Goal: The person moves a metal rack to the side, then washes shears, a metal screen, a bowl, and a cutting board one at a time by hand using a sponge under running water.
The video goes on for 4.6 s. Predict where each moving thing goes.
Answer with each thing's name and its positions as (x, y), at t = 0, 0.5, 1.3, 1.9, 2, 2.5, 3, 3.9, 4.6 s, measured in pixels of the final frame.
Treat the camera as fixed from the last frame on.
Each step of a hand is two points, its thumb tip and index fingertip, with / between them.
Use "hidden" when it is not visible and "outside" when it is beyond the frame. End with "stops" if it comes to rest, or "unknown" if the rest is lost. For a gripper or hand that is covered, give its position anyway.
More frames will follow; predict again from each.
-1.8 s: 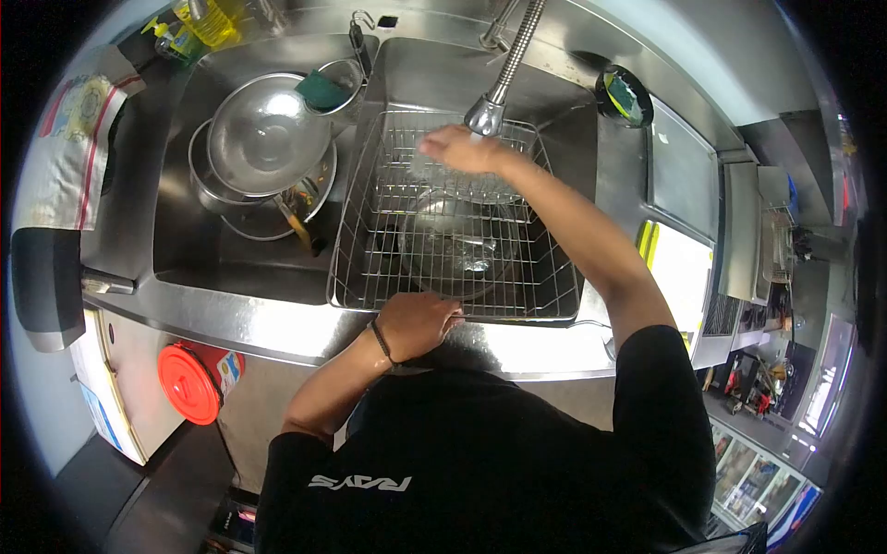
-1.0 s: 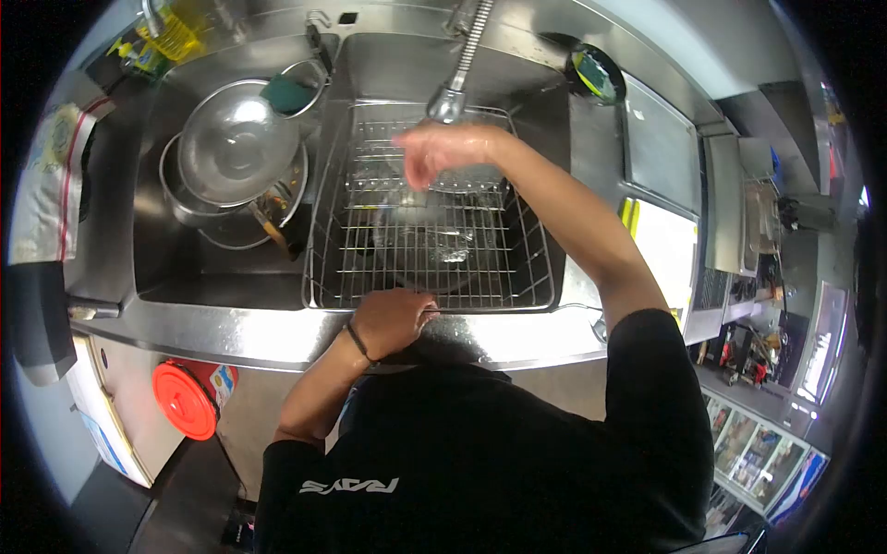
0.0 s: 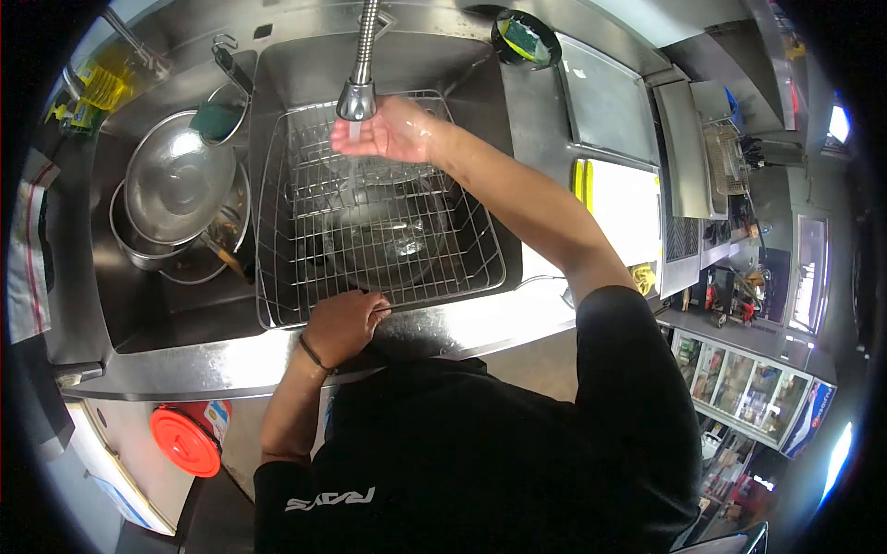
metal wire dish rack: (372, 211) (373, 211) (373, 211) (367, 213) (364, 223) (408, 304) (465, 361) (468, 267) (454, 229)
right hand: (360, 93)/(335, 113) (435, 174)/(467, 184) (448, 190)/(461, 189) (485, 208)/(474, 177) (497, 213)/(484, 169) (562, 332)/(555, 256) (610, 408)/(622, 322) (572, 365)/(603, 288) (560, 336)/(583, 265)

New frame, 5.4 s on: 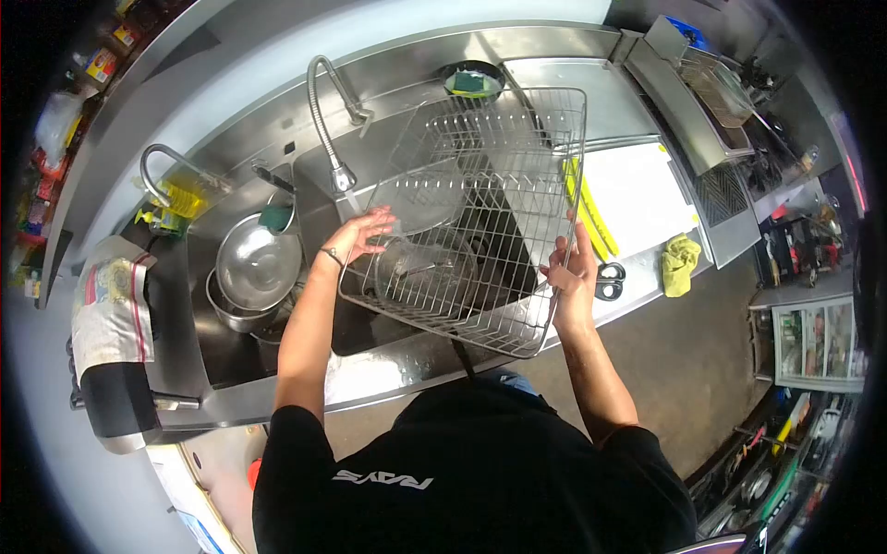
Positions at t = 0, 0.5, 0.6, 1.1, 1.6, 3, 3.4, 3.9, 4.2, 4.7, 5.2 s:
metal wire dish rack: (478, 222) (474, 198) (472, 196) (495, 184) (579, 105) (595, 90) (587, 94) stops
black-handled kitchen shears: (606, 281) (606, 281) (606, 281) (606, 281) (606, 281) (606, 281) (606, 281) (606, 281) (606, 281) (587, 284) (411, 306)
left hand: (379, 208)/(386, 205) (355, 213)/(385, 216) (356, 214)/(380, 219) (343, 242)/(350, 245) (370, 287)/(372, 291) (399, 301)/(395, 302) (400, 298)/(397, 305) (563, 398)/(587, 381) outside outside (395, 280)/(401, 285)
right hand: (554, 271)/(571, 211) (550, 249)/(567, 191) (543, 248)/(561, 191) (591, 246)/(608, 195) (641, 158)/(664, 144) (610, 131)/(622, 128) (614, 154)/(627, 154) (592, 259)/(589, 252) (591, 307)/(590, 294) (599, 302)/(606, 271) (402, 288)/(407, 295)

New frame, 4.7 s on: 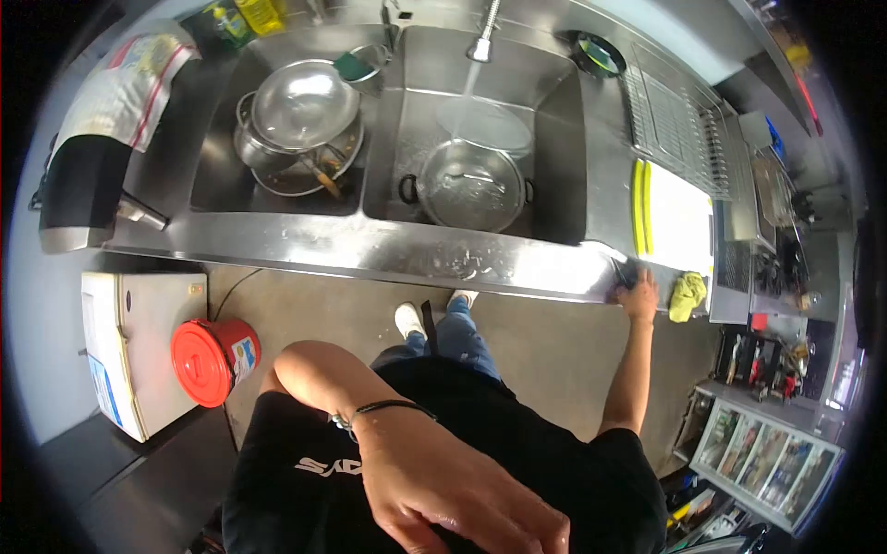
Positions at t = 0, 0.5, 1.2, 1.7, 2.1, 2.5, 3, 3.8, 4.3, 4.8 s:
black-handled kitchen shears: (619, 266) (480, 195) (473, 127) (487, 132) (479, 147) (467, 158) (473, 135) (484, 139) (472, 128) (468, 138)
yellow and green sponge: (599, 55) (599, 55) (589, 51) (532, 89) (491, 120) (508, 116) (491, 135) (488, 145) (489, 143) (592, 39)
left hand: outside (484, 161)/(477, 172) (479, 121)/(475, 118) (498, 146)/(489, 135) (494, 156)/(481, 154) (464, 155)/(454, 140) (465, 158)/(464, 129) (481, 153)/(470, 151) (473, 127)/(465, 136) (470, 126)/(468, 132)
right hand: (624, 285)/(640, 262) (486, 172)/(480, 184) (593, 51)/(601, 37) (531, 90)/(529, 80) (479, 103)/(473, 120) (522, 92)/(499, 114) (479, 117)/(472, 131) (488, 127)/(475, 138) (483, 128)/(480, 142) (582, 49)/(591, 42)

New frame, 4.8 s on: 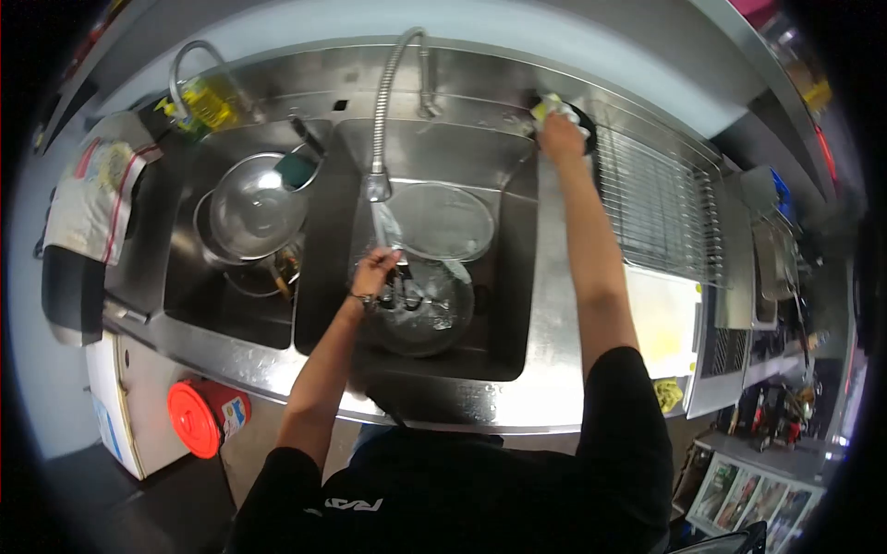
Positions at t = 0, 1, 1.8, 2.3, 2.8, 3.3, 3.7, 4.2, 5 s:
black-handled kitchen shears: (396, 263) (387, 270) (392, 273) (384, 256) (353, 211) (404, 290) (623, 244) (623, 223) (625, 223)
yellow and green sponge: (552, 111) (560, 131) (560, 131) (560, 131) (560, 131) (560, 131) (560, 131) (560, 131) (555, 112)
round metal mesh screen: (437, 222) (437, 222) (437, 222) (437, 222) (437, 222) (437, 222) (437, 222) (438, 219) (341, 238)
left hand: (398, 250)/(398, 254) (391, 253)/(389, 260) (399, 254)/(399, 251) (381, 217)/(379, 214) (337, 164)/(342, 159) (381, 236)/(392, 244) (406, 222)/(406, 223) (414, 238)/(389, 242) (295, 260)/(307, 249)
right hand: (536, 127)/(550, 115) (348, 218)/(360, 237) (373, 226)/(371, 230) (385, 272)/(384, 277) (363, 211)/(354, 224) (408, 306)/(412, 305) (617, 228)/(619, 226) (629, 223)/(636, 226) (545, 113)/(556, 99)

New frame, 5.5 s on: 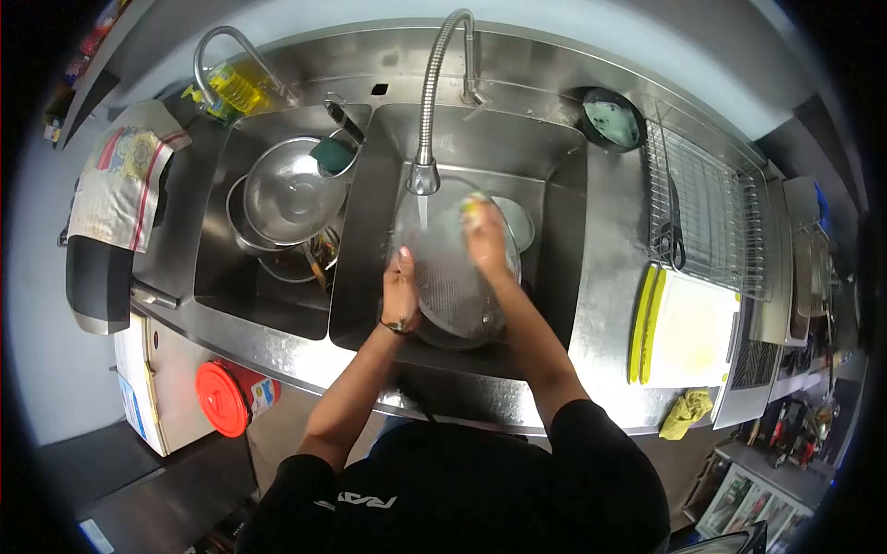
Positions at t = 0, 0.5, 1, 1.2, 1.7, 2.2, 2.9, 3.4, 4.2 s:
yellow and green sponge: (473, 209) (492, 197) (490, 253) (503, 233) (540, 272) (541, 277) (501, 209) (497, 188) (500, 242)
round metal mesh screen: (452, 260) (474, 267) (476, 238) (496, 224) (517, 226) (450, 242) (478, 265) (493, 260) (481, 227)
left hand: (401, 244)/(421, 241) (438, 254)/(445, 257) (444, 232)/(443, 236) (469, 230)/(465, 226) (508, 258)/(503, 230) (391, 243)/(399, 235) (442, 253)/(444, 248) (458, 249)/(456, 242) (444, 236)/(440, 232)
right hand: (457, 212)/(466, 194) (485, 202)/(492, 181) (489, 256)/(499, 233) (496, 242)/(507, 219) (532, 268)/(533, 252) (533, 259)/(537, 261) (490, 217)/(500, 196) (492, 190)/(498, 172) (493, 242)/(501, 231)

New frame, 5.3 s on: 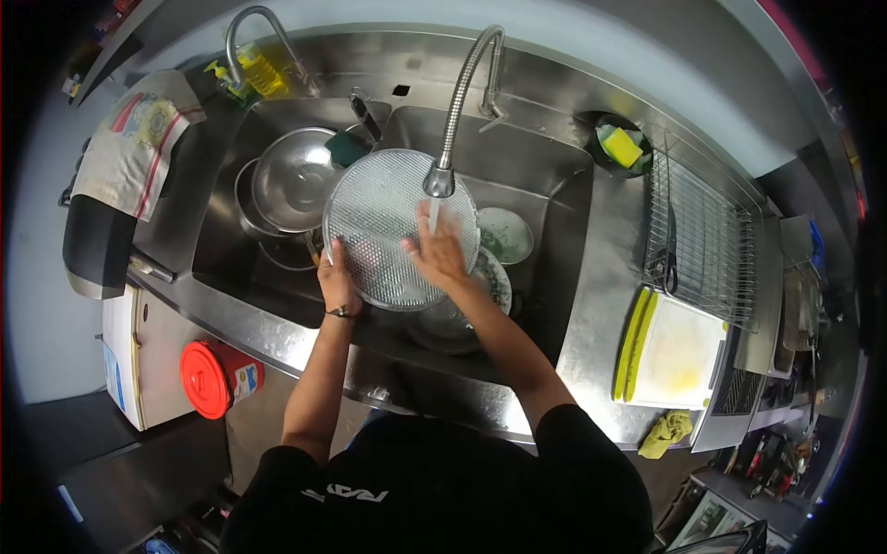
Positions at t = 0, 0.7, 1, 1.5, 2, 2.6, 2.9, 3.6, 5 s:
round metal mesh screen: (402, 230) (408, 219) (463, 193) (472, 217) (391, 205) (403, 267) (383, 290) (443, 279) (488, 254)
left hand: (334, 240)/(344, 232) (338, 231)/(334, 228) (452, 243)/(421, 215) (401, 201)/(409, 201) (335, 233)/(346, 228) (332, 268)/(325, 253) (316, 300)/(302, 275) (374, 275)/(365, 255) (424, 195)/(447, 203)
right hand: (405, 237)/(424, 202) (485, 208)/(469, 209) (533, 221)/(520, 210) (545, 232)/(533, 230) (410, 249)/(422, 212) (476, 233)/(480, 228) (443, 253)/(452, 237) (418, 241)/(426, 210) (520, 317)/(497, 300)

